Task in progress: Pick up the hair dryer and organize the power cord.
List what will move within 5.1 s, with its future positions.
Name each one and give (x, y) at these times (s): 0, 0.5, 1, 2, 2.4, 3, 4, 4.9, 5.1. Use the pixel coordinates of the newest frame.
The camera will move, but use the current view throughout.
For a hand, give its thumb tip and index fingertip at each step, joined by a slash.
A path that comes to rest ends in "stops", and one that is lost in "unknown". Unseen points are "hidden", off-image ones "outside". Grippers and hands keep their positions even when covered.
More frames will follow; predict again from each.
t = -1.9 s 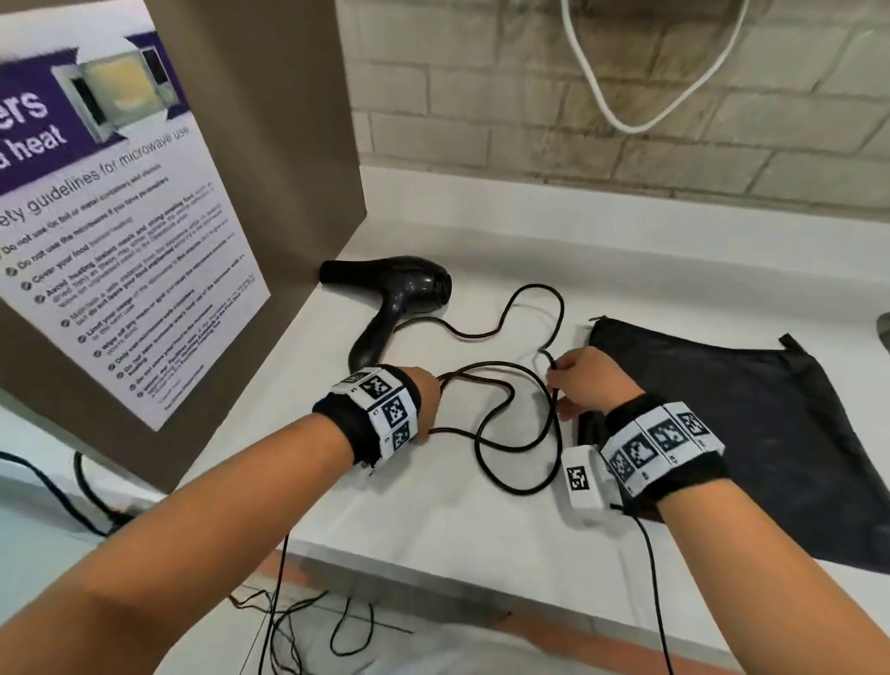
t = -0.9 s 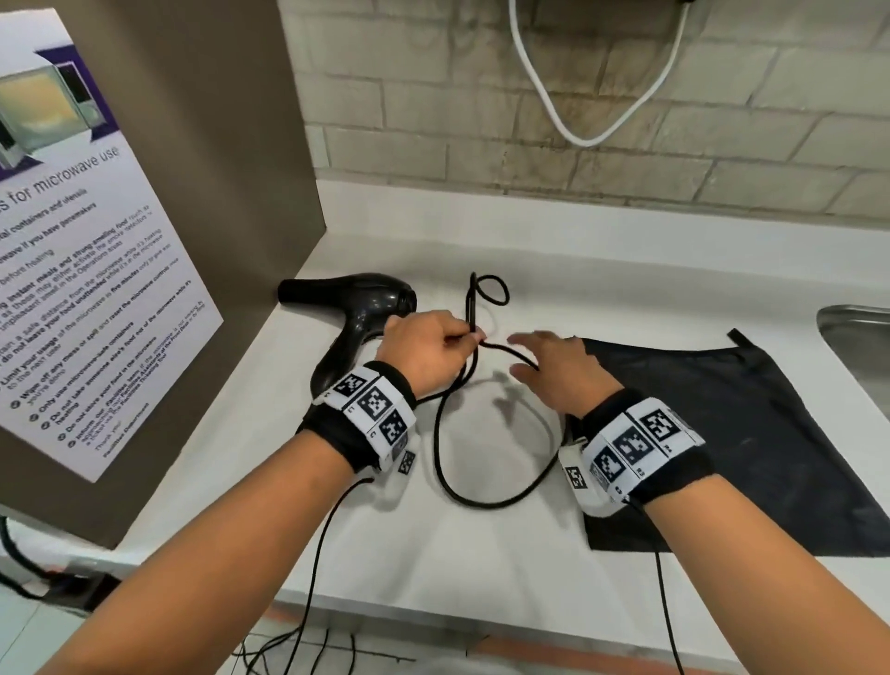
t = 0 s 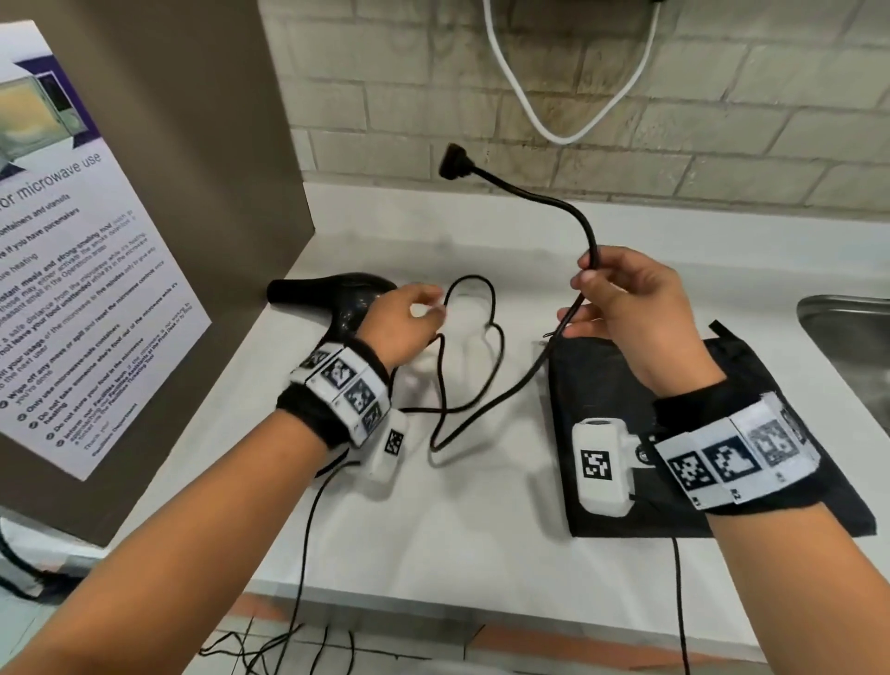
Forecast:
black hair dryer: (345, 296) (345, 296) (345, 296) (345, 296) (324, 308) (304, 300) (309, 322) (294, 321) (298, 321)
black power cord: (498, 348) (463, 320) (444, 300) (432, 333) (452, 342) (394, 275) (381, 273) (362, 193) (362, 211)
left hand: (440, 305)/(439, 294) (409, 360)/(408, 370) (387, 212)/(395, 229) (289, 357)/(328, 338) (306, 398)/(350, 365) (323, 249)/(336, 247) (321, 148)/(344, 146) (304, 109)/(378, 184) (331, 142)/(362, 179)
right hand: (578, 272)/(575, 266) (545, 231)/(552, 224) (523, 230)/(527, 224) (392, 341)/(384, 344) (378, 438)/(358, 434) (399, 272)/(400, 289) (386, 237)/(373, 238) (360, 107)/(355, 110) (376, 155)/(363, 161)

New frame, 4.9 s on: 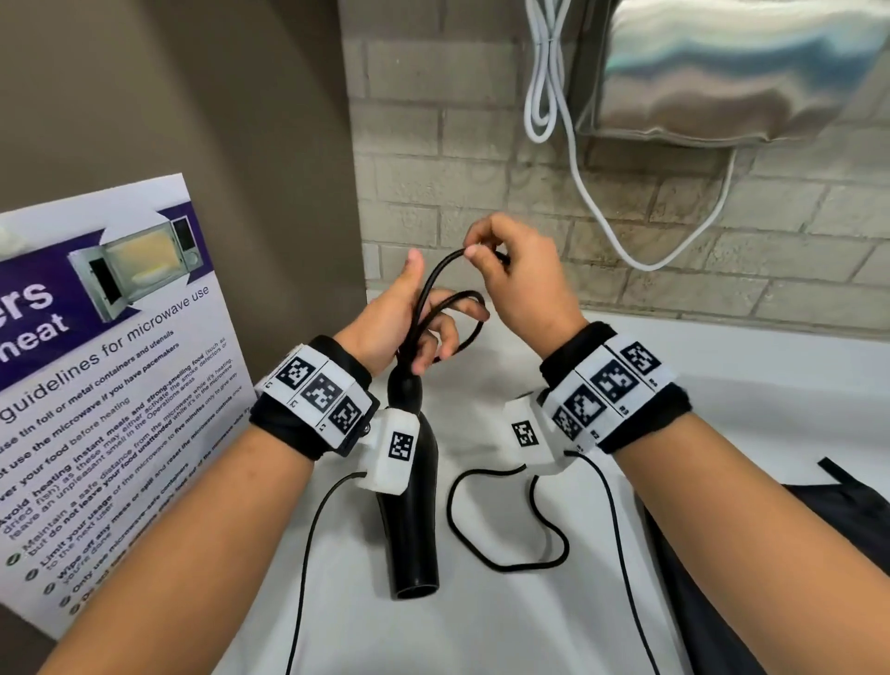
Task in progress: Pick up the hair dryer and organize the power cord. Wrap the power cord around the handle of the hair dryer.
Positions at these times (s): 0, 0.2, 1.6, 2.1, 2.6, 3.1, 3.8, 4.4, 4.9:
black hair dryer: (412, 494) (413, 492) (427, 481) (421, 485) (414, 486) (415, 486) (375, 466) (421, 485) (422, 500)
black power cord: (466, 327) (460, 343) (442, 377) (453, 362) (456, 369) (452, 348) (419, 307) (432, 323) (459, 352)
left hand: (418, 248)/(485, 320) (436, 276)/(467, 313) (435, 270)/(451, 267) (430, 234)/(451, 322) (441, 280)/(458, 322) (437, 264)/(440, 308) (371, 243)/(408, 264) (436, 270)/(458, 281) (460, 275)/(462, 316)
right hand: (471, 245)/(464, 247) (475, 285)/(461, 291) (473, 420)/(439, 388) (418, 295)/(437, 245) (457, 286)/(470, 317) (478, 273)/(482, 324) (506, 340)/(500, 340) (423, 344)/(418, 322) (453, 295)/(455, 307)

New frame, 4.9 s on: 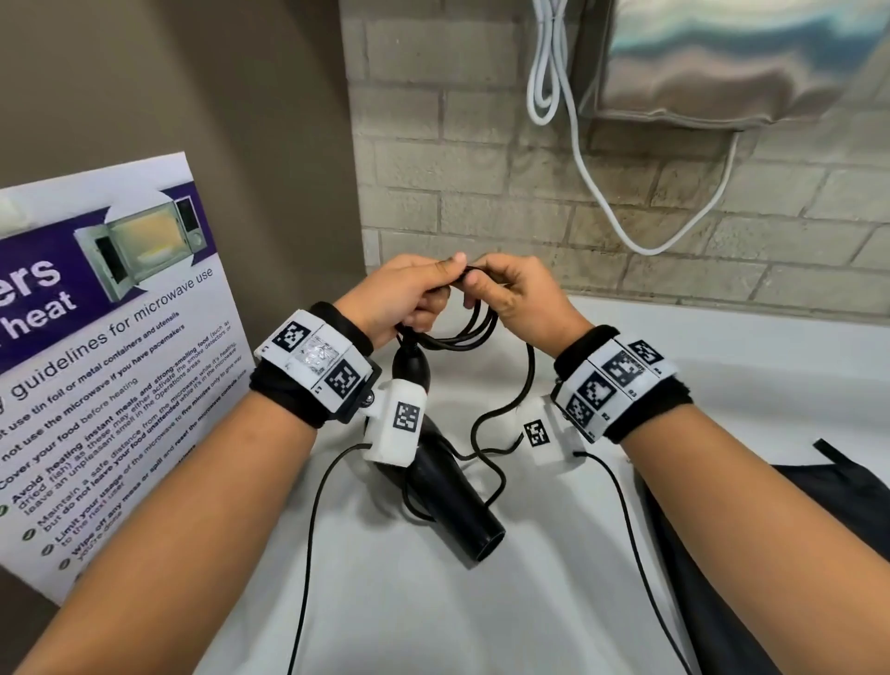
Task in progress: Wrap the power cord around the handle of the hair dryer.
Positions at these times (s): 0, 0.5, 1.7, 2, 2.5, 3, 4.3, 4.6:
black hair dryer: (431, 475) (440, 475) (441, 457) (440, 438) (421, 423) (429, 436) stops
black power cord: (463, 334) (472, 333) (478, 301) (455, 278) (456, 285) (463, 306) (465, 298) (462, 295)
left hand: (464, 257)/(467, 297) (453, 264)/(476, 282) (442, 211)/(450, 248) (403, 192)/(420, 226) (393, 191)/(413, 222) (427, 227)/(440, 255) (435, 222)/(438, 258) (422, 215)/(430, 252)
right hand: (457, 278)/(459, 290) (460, 241)/(468, 283) (528, 447)/(491, 422) (503, 445)/(503, 463) (534, 448)/(548, 458) (572, 365)/(559, 361) (527, 286)/(514, 298) (512, 290)/(508, 294)

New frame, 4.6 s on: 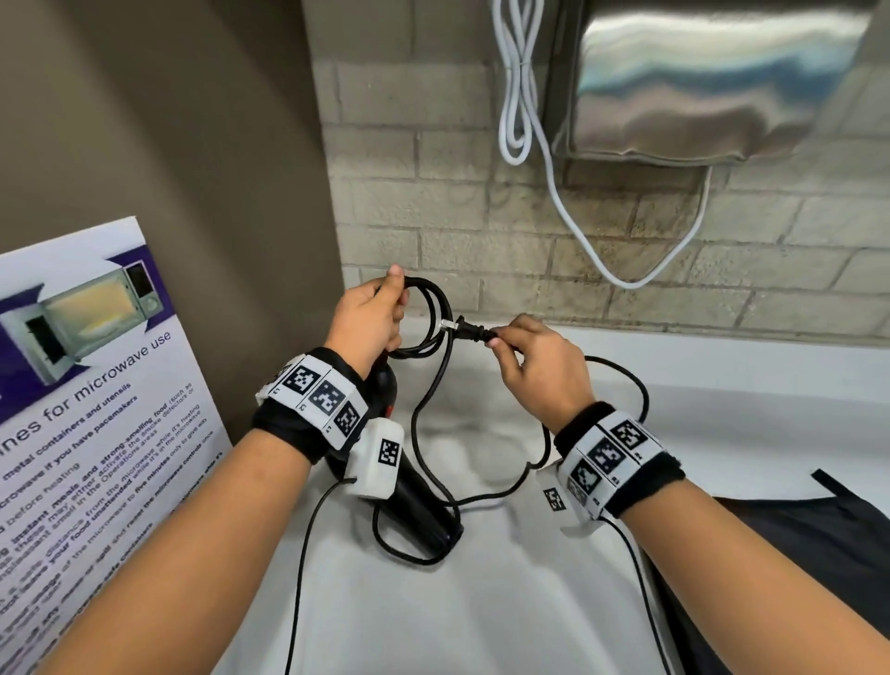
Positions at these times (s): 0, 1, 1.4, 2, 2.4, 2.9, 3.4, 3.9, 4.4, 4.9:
black hair dryer: (409, 500) (398, 502) (412, 515) (399, 531) (401, 531) (387, 513) (396, 521) (396, 513) (383, 499) (396, 516)
black power cord: (441, 341) (447, 361) (432, 355) (446, 361) (446, 377) (433, 364) (431, 363) (430, 354) (399, 354) (413, 352)
left hand: (396, 262)/(405, 300) (431, 305)/(425, 344) (416, 283)/(420, 312) (411, 270)/(432, 273) (433, 292)/(441, 283) (389, 298)/(412, 314) (376, 279)/(411, 300) (400, 283)/(425, 306) (337, 279)/(373, 302) (357, 275)/(396, 294)
right hand: (493, 333)/(489, 336) (440, 323)/(433, 274) (415, 316)/(418, 295) (442, 360)/(441, 353) (445, 312)/(421, 319) (578, 348)/(584, 349) (449, 373)/(430, 339) (448, 255)/(446, 262) (592, 368)/(595, 378) (461, 385)/(402, 330)

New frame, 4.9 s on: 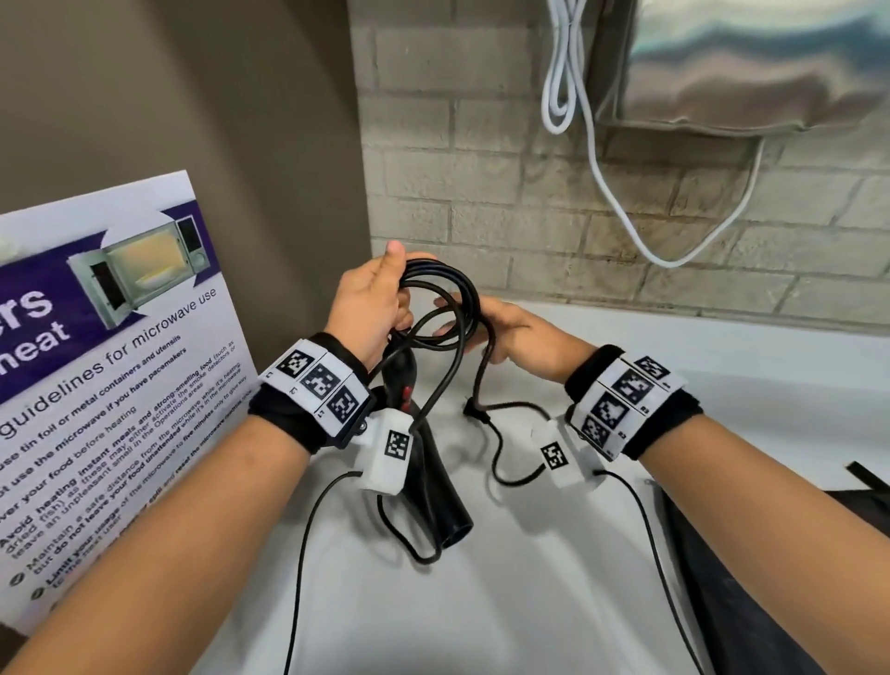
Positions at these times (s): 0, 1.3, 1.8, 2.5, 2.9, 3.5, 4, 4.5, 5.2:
black power cord: (448, 320) (458, 323) (431, 322) (441, 328) (450, 327) (443, 334) (456, 333) (459, 328) (463, 311)
left hand: (395, 240)/(433, 261) (417, 238)/(450, 264) (377, 236)/(412, 264) (429, 267)/(435, 278) (443, 266)/(445, 274) (440, 278)/(443, 282) (449, 268)/(432, 308) (447, 260)/(438, 305) (456, 261)/(433, 300)
right hand: (495, 355)/(436, 299) (478, 329)/(455, 332) (597, 371)/(589, 358) (523, 334)/(511, 342) (445, 362)/(419, 338) (483, 316)/(485, 316) (487, 216)/(484, 245) (511, 264)/(487, 275) (434, 328)/(433, 321)

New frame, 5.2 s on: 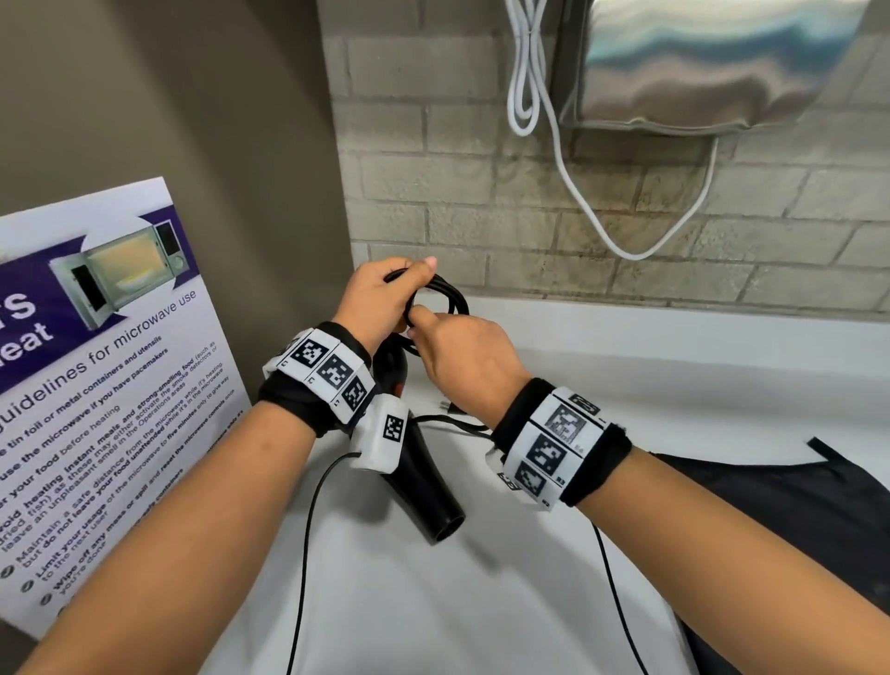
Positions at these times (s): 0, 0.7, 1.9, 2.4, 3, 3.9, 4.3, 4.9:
black power cord: (438, 306) (443, 338) (442, 334) (436, 336) (433, 331) (433, 334) (438, 329) (435, 337)
left hand: (430, 258)/(408, 296) (431, 270)/(422, 302) (430, 262)/(429, 305) (416, 265)/(420, 305) (394, 261)/(407, 299) (400, 265)/(410, 303) (409, 252)/(410, 292) (419, 263)/(416, 309)
right hand: (410, 323)/(409, 316) (503, 414)/(501, 411) (443, 304)/(472, 284) (470, 306)/(456, 291) (526, 340)/(514, 313) (552, 359)/(548, 356) (487, 314)/(470, 308) (434, 315)/(447, 281)

